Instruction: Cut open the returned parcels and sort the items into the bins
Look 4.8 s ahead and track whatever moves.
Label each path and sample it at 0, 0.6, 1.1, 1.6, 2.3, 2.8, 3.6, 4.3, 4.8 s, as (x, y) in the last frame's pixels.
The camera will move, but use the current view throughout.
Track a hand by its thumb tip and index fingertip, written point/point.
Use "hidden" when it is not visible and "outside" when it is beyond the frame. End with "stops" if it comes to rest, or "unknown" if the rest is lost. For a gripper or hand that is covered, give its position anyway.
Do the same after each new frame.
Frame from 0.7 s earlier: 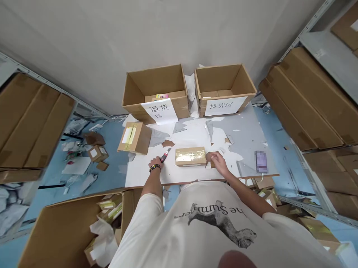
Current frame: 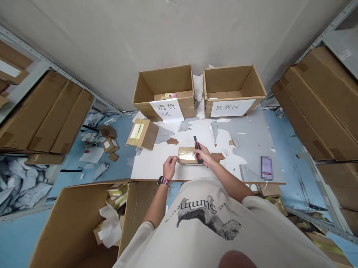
red and black utility knife: (197, 149) (190, 155) (192, 155) (199, 154) (219, 155) (230, 162) (213, 163) (220, 156) (217, 162)
left hand: (175, 156)/(177, 157) (185, 161)/(180, 150) (184, 161)/(180, 149) (184, 161)/(180, 150) (184, 161)/(179, 149) (184, 159)/(182, 147) (198, 155)/(202, 146) (198, 153)/(201, 149) (199, 166)/(202, 157)
right hand: (193, 149)/(193, 144) (193, 157)/(184, 155) (195, 157)/(186, 155) (203, 156)/(195, 156) (226, 157)/(214, 154) (234, 166)/(221, 159) (218, 168)/(212, 162) (223, 162)/(216, 154) (222, 163)/(217, 161)

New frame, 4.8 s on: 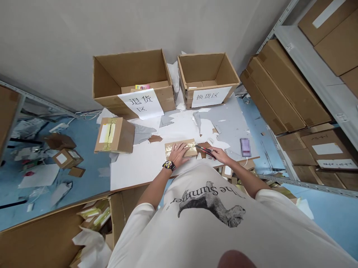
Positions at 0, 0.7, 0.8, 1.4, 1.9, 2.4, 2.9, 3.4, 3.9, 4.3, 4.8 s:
red and black utility knife: (206, 151) (201, 146) (202, 146) (203, 147) (205, 147) (174, 149) (159, 160) (159, 163) (162, 165) (149, 172) (157, 174)
left hand: (190, 159)/(191, 149) (190, 156)/(190, 150) (190, 156)/(191, 150) (191, 158)/(190, 150) (191, 156)/(190, 148) (179, 148)/(175, 143) (162, 161)/(164, 157) (164, 163)/(162, 166) (169, 164)/(166, 166) (151, 166)/(156, 165) (162, 175)/(161, 168)
right hand: (211, 152)/(206, 150) (204, 145)/(200, 144) (205, 145)/(200, 144) (207, 146)/(201, 145) (209, 146)/(203, 146) (180, 154)/(180, 158) (181, 159)/(178, 154) (181, 158)/(179, 156) (183, 159)/(181, 158) (181, 151)/(181, 153) (179, 157)/(175, 151)

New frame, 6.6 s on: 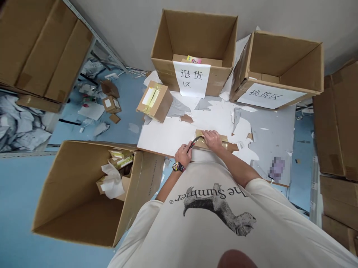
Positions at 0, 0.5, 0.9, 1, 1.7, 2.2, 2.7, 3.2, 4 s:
small flat taped cardboard parcel: (211, 141) (210, 146) (208, 144) (208, 145) (213, 132) (211, 139) (208, 139) stops
red and black utility knife: (190, 145) (187, 136) (178, 136) (177, 135) (175, 141) (176, 140) (193, 138) (211, 141) (220, 140)
left hand: (190, 149)/(190, 141) (188, 143)/(187, 136) (179, 142)/(176, 134) (179, 141)/(176, 134) (195, 143)/(196, 133) (175, 146)/(171, 140) (193, 144)/(195, 146) (196, 145)/(190, 127) (198, 146)/(196, 130)
right hand: (202, 135)/(201, 132) (201, 141)/(199, 141) (201, 141)/(198, 137) (200, 143)/(198, 138) (230, 144)/(228, 135) (228, 143)/(224, 146) (214, 139)/(214, 133) (215, 143)/(209, 136) (226, 143)/(220, 139)

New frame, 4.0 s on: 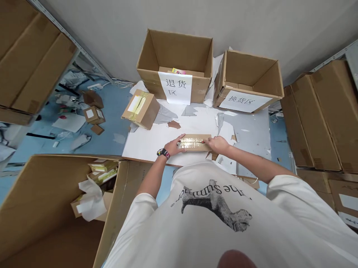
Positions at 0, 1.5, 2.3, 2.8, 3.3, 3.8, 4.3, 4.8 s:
red and black utility knife: (206, 141) (225, 146) (227, 142) (221, 145) (221, 144) (219, 142) (224, 142) (176, 138)
left hand: (186, 150)/(184, 134) (203, 141)/(206, 133) (204, 145)/(207, 140) (206, 150)/(208, 141) (207, 151)/(207, 141) (206, 150)/(208, 143) (207, 147)/(208, 137) (178, 142)/(176, 139)
right hand: (212, 144)/(207, 141) (227, 151)/(224, 143) (230, 145)/(227, 139) (225, 147)/(220, 145) (225, 145)/(220, 145) (218, 141)/(215, 141) (227, 143)/(223, 141) (192, 148)/(190, 140)

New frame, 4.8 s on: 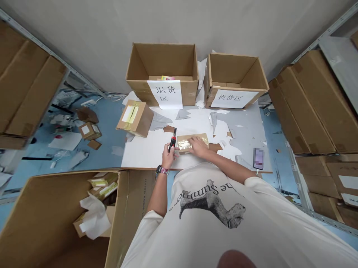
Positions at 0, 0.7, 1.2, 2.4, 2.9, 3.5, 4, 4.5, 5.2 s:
red and black utility knife: (172, 141) (168, 149) (166, 157) (160, 150) stops
left hand: (175, 146)/(173, 142) (169, 153)/(170, 151) (167, 158)/(170, 158) (161, 158)/(160, 152) (176, 149)/(180, 148) (190, 155)/(191, 145) (188, 145)/(190, 140) (190, 144)/(192, 146) (188, 153)/(189, 151)
right hand: (189, 149)/(187, 142) (189, 150)/(190, 148) (191, 146)/(190, 145) (191, 141)/(189, 138) (200, 146)/(200, 146) (199, 150)/(197, 144) (199, 149)/(195, 141) (201, 150)/(196, 149) (196, 151)/(196, 149)

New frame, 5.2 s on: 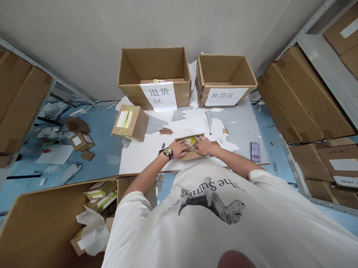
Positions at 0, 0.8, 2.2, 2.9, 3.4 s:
yellow item in white foam wrap: (191, 141) (191, 141) (192, 143) (190, 139) (186, 134)
left hand: (187, 153)/(188, 152) (181, 151)/(189, 146) (183, 143)/(186, 143) (175, 144)/(177, 146) (171, 141)/(170, 141)
right hand: (194, 151)/(194, 148) (209, 143)/(203, 139) (201, 143)/(197, 140) (200, 147)/(202, 134) (203, 141)/(204, 132)

